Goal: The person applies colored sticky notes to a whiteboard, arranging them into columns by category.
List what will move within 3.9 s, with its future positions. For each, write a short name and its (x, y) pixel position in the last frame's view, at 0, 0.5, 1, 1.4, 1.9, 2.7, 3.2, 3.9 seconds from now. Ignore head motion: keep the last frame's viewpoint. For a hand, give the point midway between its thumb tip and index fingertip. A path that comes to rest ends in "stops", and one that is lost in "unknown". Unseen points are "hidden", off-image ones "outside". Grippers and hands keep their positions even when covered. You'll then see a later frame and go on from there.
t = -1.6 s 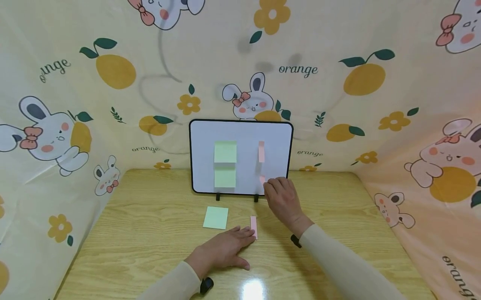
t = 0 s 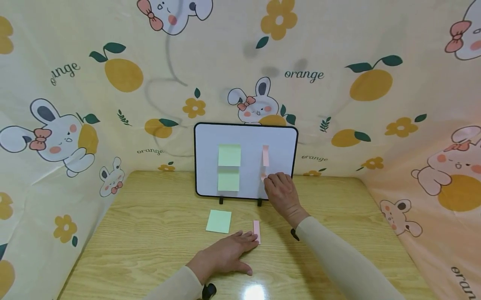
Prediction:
right hand: (273, 182) (273, 183) (269, 182) (267, 184) (263, 194) (266, 199) (265, 200) unknown

